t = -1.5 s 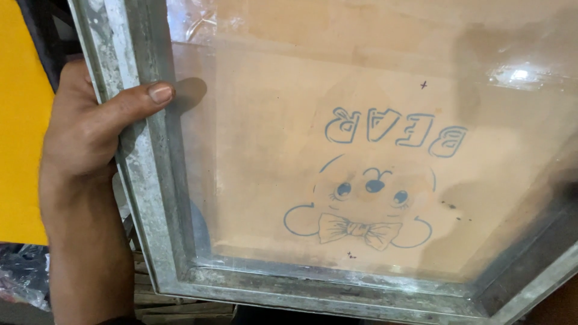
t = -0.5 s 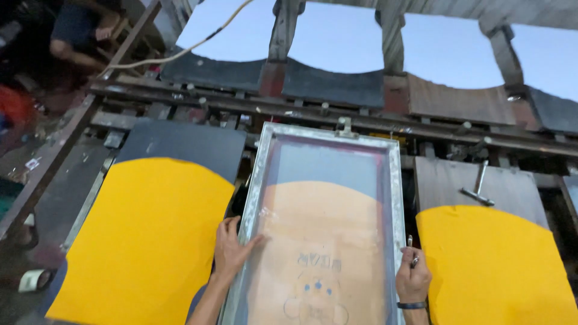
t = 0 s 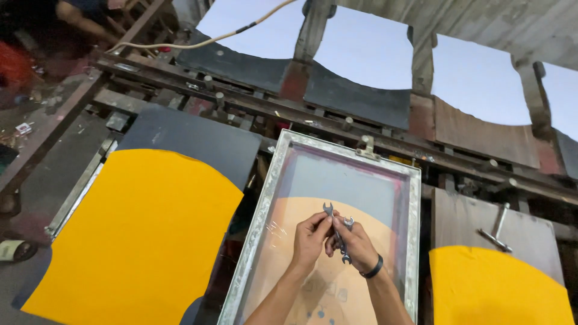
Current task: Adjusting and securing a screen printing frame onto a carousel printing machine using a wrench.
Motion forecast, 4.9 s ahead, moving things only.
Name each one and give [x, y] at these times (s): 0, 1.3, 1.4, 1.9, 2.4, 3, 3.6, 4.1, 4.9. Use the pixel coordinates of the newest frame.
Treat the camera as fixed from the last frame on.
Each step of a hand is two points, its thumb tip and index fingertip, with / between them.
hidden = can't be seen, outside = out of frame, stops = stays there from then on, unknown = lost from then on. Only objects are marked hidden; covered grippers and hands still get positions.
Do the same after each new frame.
small steel wrench: [331, 222] [282, 125] [283, 124] [293, 124] [302, 136] [303, 140] [278, 119] [284, 120] [286, 121]
shiny open-end wrench: [346, 240] [297, 123] [296, 122] [306, 123] [318, 150] [328, 140] [349, 181] [344, 188] [328, 166]
left hand: [332, 218]/[338, 214] [276, 124]/[274, 128] [277, 125]/[275, 126] [285, 124]/[290, 113] [305, 138]/[311, 144] [301, 145]/[302, 144] [283, 122]/[273, 121] [285, 121]/[277, 115] [288, 122]/[280, 121]
right hand: [332, 219]/[326, 233] [302, 123]/[304, 123] [302, 123]/[303, 123] [300, 125]/[299, 123] [321, 137]/[318, 134] [314, 136]/[313, 135] [345, 182]/[339, 179] [340, 190]/[334, 198] [325, 168]/[319, 163]

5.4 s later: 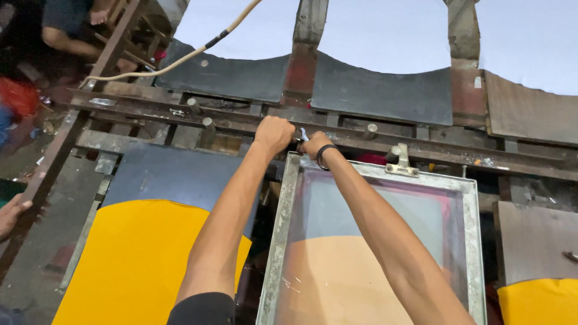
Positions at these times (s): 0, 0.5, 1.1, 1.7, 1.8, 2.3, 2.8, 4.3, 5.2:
right hand: [296, 154]/[301, 147] [301, 144]/[304, 144] [310, 151]/[309, 151] [299, 145]/[303, 147] [298, 146]/[300, 147] [304, 144]/[305, 145] [305, 143]/[304, 143] [304, 146]/[305, 147] [291, 125]/[298, 126]

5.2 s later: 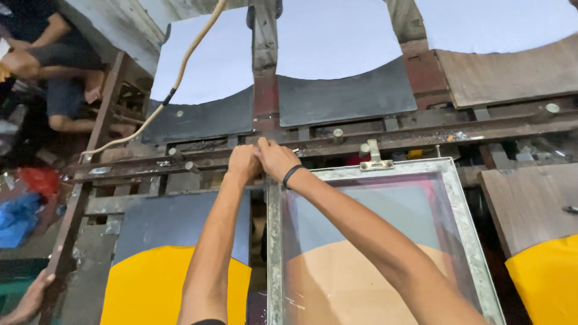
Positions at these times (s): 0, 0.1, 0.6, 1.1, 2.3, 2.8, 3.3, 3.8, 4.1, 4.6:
metal screen printing frame with bear design: [379, 269] [379, 269] [379, 269] [379, 269] [379, 269] [379, 269] [379, 269] [379, 269] [379, 269] [363, 301]
small steel wrench: hidden hidden hidden [271, 163] [270, 162] hidden hidden hidden outside outside
shiny open-end wrench: hidden hidden hidden [293, 159] [275, 162] [295, 180] [320, 203] [350, 230] outside outside
left hand: [260, 156]/[257, 163] [262, 158]/[258, 164] [264, 161]/[260, 163] [269, 165]/[261, 162] [269, 164]/[262, 162] [267, 162]/[261, 164] [260, 160]/[256, 164] [331, 246]/[328, 232] outside outside
right hand: [258, 154]/[265, 153] [265, 163]/[270, 164] [276, 160]/[280, 163] [294, 169]/[293, 168] [281, 138]/[284, 164] [259, 150]/[269, 172] [246, 147]/[258, 160] [330, 220]/[341, 224] [567, 312]/outside outside

